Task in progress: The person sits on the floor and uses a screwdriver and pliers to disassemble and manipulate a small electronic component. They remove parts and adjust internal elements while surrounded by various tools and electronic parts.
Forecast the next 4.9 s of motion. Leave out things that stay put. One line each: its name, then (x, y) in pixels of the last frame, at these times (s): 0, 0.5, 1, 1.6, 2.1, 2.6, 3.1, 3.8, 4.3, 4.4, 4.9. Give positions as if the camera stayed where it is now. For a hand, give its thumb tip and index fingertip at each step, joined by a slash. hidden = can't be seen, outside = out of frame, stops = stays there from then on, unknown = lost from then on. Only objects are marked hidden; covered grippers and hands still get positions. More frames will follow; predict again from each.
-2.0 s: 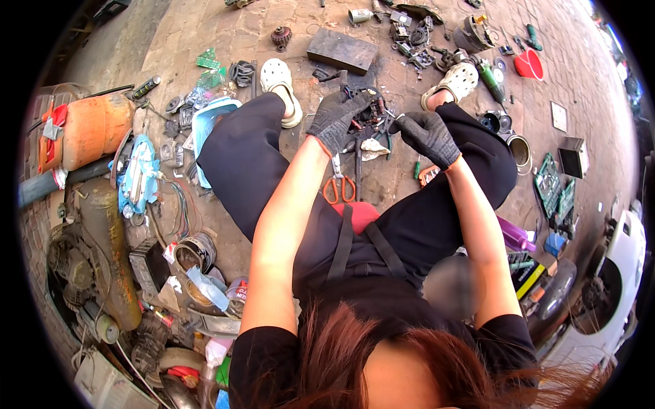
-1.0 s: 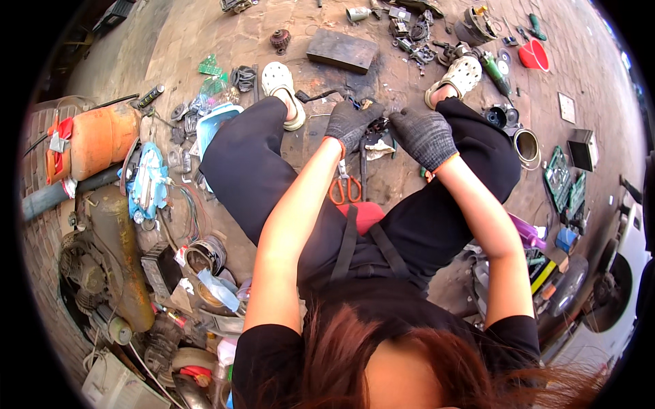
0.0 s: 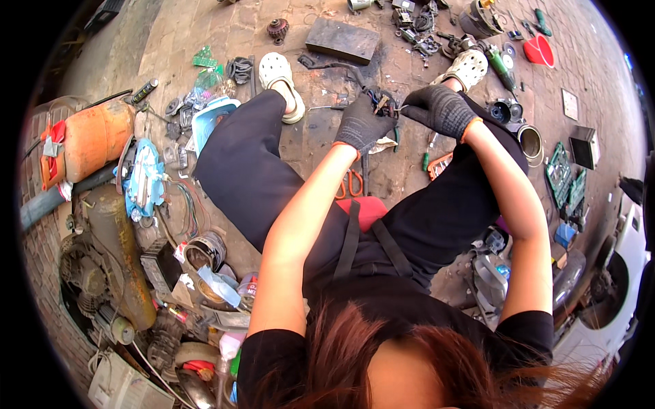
black switch assembly with cable: (381, 102) (377, 111) (365, 90) (375, 89) (380, 83) (392, 73) (399, 73) (397, 84) (389, 84) (390, 86) (376, 82)
teal-handled flat screwdriver: (403, 108) (391, 114) (400, 97) (405, 81) (413, 72) (427, 65) (437, 62) (421, 66) (422, 79) (421, 82) (427, 61)
left hand: (393, 113)/(381, 104) (382, 121)/(370, 116) (378, 100)/(369, 95) (397, 109)/(393, 88) (396, 103)/(393, 81) (386, 87)/(397, 69) (387, 95)/(374, 68) (394, 89)/(386, 64) (389, 88)/(374, 61) (384, 93)/(378, 67) (391, 88)/(384, 78)
right hand: (406, 111)/(409, 107) (392, 118)/(402, 118) (404, 98)/(411, 97) (394, 93)/(394, 83) (400, 85)/(396, 80) (418, 69)/(403, 72) (430, 65)/(417, 69) (419, 75)/(409, 84) (407, 95)/(407, 92) (408, 98)/(405, 92) (428, 65)/(424, 59)

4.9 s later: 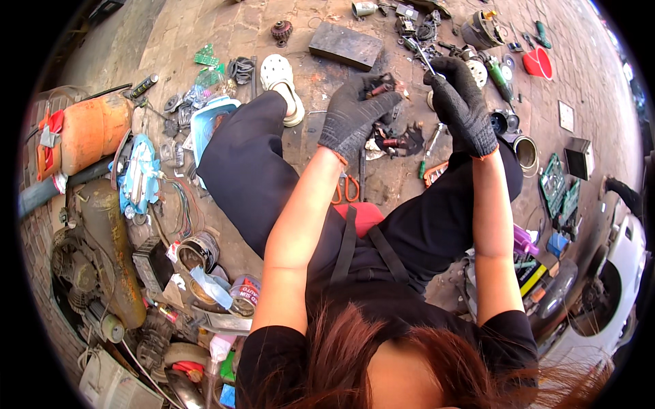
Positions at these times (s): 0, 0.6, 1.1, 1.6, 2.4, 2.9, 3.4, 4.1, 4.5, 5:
black switch assembly with cable: (381, 89) (367, 87) (363, 85) (370, 83) (381, 90) (399, 98) (396, 108) (387, 111) (363, 84) (391, 102)
teal-handled flat screwdriver: (432, 72) (412, 99) (397, 95) (417, 79) (423, 84) (431, 90) (421, 96) (383, 131) (434, 97) (425, 102)
left hand: (395, 96)/(388, 86) (386, 91)/(373, 85) (379, 89)/(369, 85) (384, 90)/(374, 80) (398, 101)/(390, 88) (409, 112)/(408, 94) (390, 102)/(390, 99) (386, 95)/(390, 103) (371, 83)/(371, 81) (379, 81)/(384, 94)
right hand: (433, 76)/(429, 69) (418, 103)/(417, 98) (401, 101)/(403, 93) (422, 83)/(417, 79) (412, 93)/(413, 84) (421, 98)/(418, 97) (410, 108)/(412, 101) (405, 132)/(392, 113) (451, 87)/(441, 94) (408, 92)/(409, 89)

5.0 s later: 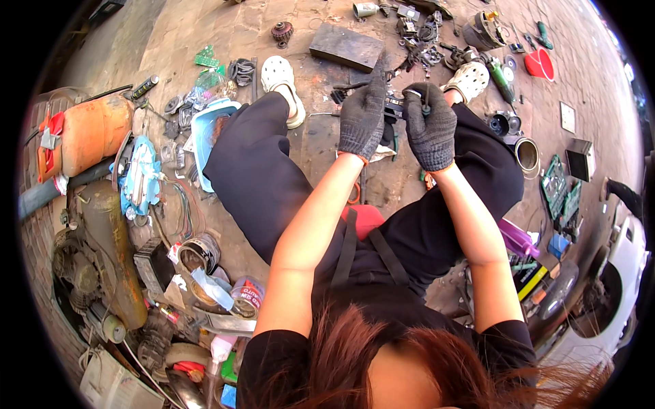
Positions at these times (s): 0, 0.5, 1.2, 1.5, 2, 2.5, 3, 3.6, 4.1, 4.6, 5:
black switch assembly with cable: (392, 105) (382, 104) (383, 117) (376, 112) (378, 101) (380, 104) (373, 105) (372, 105) (368, 101) (359, 99) (358, 95)
teal-handled flat screwdriver: (426, 105) (416, 107) (422, 124) (414, 117) (398, 130) (401, 130) (387, 131) (397, 130) (387, 127) (372, 111) (379, 112)
left hand: (379, 84)/(385, 97) (365, 77)/(384, 81) (372, 82)/(397, 92) (361, 77)/(387, 85) (365, 79)/(377, 102) (372, 82)/(378, 110) (362, 78)/(372, 106) (357, 75)/(377, 103) (350, 75)/(364, 97) (331, 73)/(350, 87) (333, 72)/(348, 89)
right hand: (408, 95)/(410, 92) (399, 99)/(388, 100) (391, 127)/(381, 134) (391, 123)/(377, 130) (406, 138)/(409, 129) (408, 137)/(410, 128) (395, 140)/(398, 130) (403, 138)/(404, 125) (389, 133)/(393, 126) (374, 120)/(378, 118) (381, 117)/(387, 118)

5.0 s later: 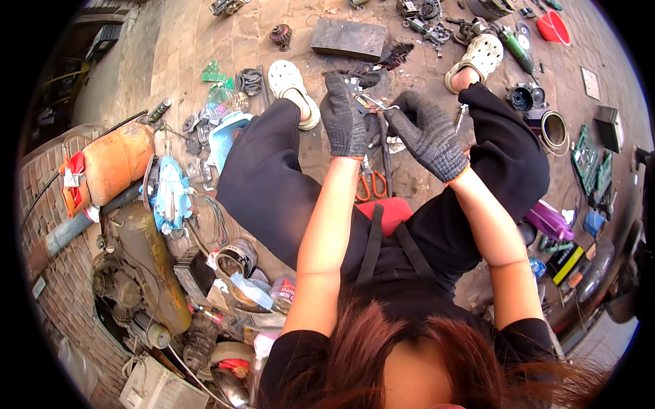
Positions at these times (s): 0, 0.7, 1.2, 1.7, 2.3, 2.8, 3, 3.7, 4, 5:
black switch assembly with cable: (360, 94) (362, 95) (363, 95) (371, 95) (350, 96) (345, 90) (349, 93) (352, 90) (353, 91) (353, 107)
teal-handled flat screwdriver: (385, 108) (383, 112) (381, 110) (378, 108) (359, 110) (352, 108) (357, 106) (384, 114) (384, 114) (378, 120)
left hand: (328, 76)/(349, 88) (332, 79)/(352, 89) (338, 77)/(357, 93) (360, 82)/(360, 85) (327, 82)/(335, 87) (312, 73)/(345, 77) (316, 77)/(352, 74) (320, 74)/(343, 82) (322, 72)/(352, 84) (320, 79)/(354, 97)
right hand: (387, 114)/(395, 113) (390, 117)/(399, 111) (385, 113)/(392, 119) (382, 111)/(385, 118) (363, 113)/(368, 114) (356, 115)/(367, 108) (359, 109)/(374, 102) (384, 121)/(390, 110) (387, 126)/(387, 111) (380, 127)/(382, 113)

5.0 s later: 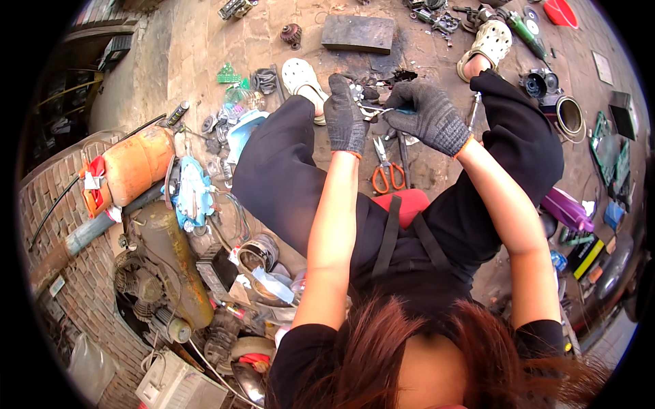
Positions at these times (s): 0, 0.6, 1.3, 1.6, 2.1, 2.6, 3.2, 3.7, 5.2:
black switch assembly with cable: (363, 99) (351, 97) (355, 89) (361, 90) (378, 89) (361, 92) (363, 89) stops
teal-handled flat screwdriver: (388, 110) (371, 114) (390, 109) (402, 93) (397, 85) (399, 106) (398, 113) (388, 119) (383, 115)
left hand: (329, 73)/(364, 89) (313, 75)/(344, 80) (312, 71)/(361, 78) (315, 72)/(359, 74) (344, 62)/(383, 73) (320, 74)/(357, 77) (332, 74)/(351, 76) (335, 70)/(362, 83) (342, 74)/(353, 91)
right hand: (390, 117)/(392, 103) (374, 118)/(381, 123) (393, 112)/(397, 103) (389, 99)/(400, 89) (389, 93)/(393, 102) (403, 112)/(402, 106) (402, 119)/(405, 111) (389, 124)/(394, 113) (386, 120)/(391, 110)

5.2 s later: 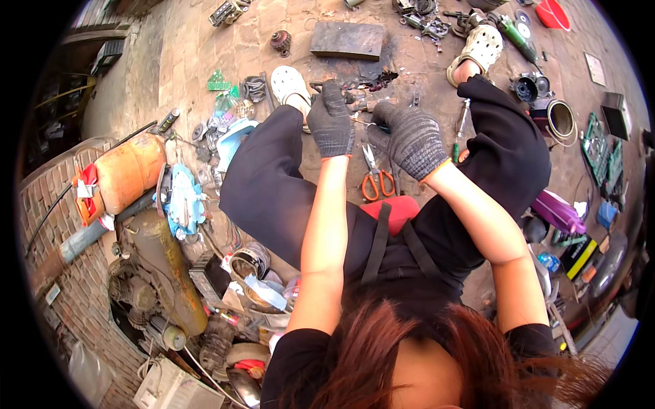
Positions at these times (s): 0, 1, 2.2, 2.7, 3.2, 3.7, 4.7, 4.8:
black switch assembly with cable: (354, 99) (362, 103) (348, 103) (387, 85) (381, 96) (383, 97) (393, 95) (382, 89)
teal-handled flat screwdriver: (372, 125) (371, 127) (387, 108) (417, 62) (405, 70) (408, 75) (416, 52) (411, 81)
left hand: (330, 83)/(341, 100) (339, 83)/(355, 101) (322, 83)/(354, 93) (356, 80)/(361, 88) (363, 81)/(370, 77) (364, 83)/(379, 82) (368, 77)/(378, 73) (357, 76)/(368, 72)
right hand: (374, 130)/(380, 119) (375, 136)/(379, 117) (379, 120)/(383, 106) (399, 72)/(402, 86) (388, 72)/(387, 90) (387, 84)/(386, 92) (422, 59)/(415, 51) (408, 92)/(408, 72)

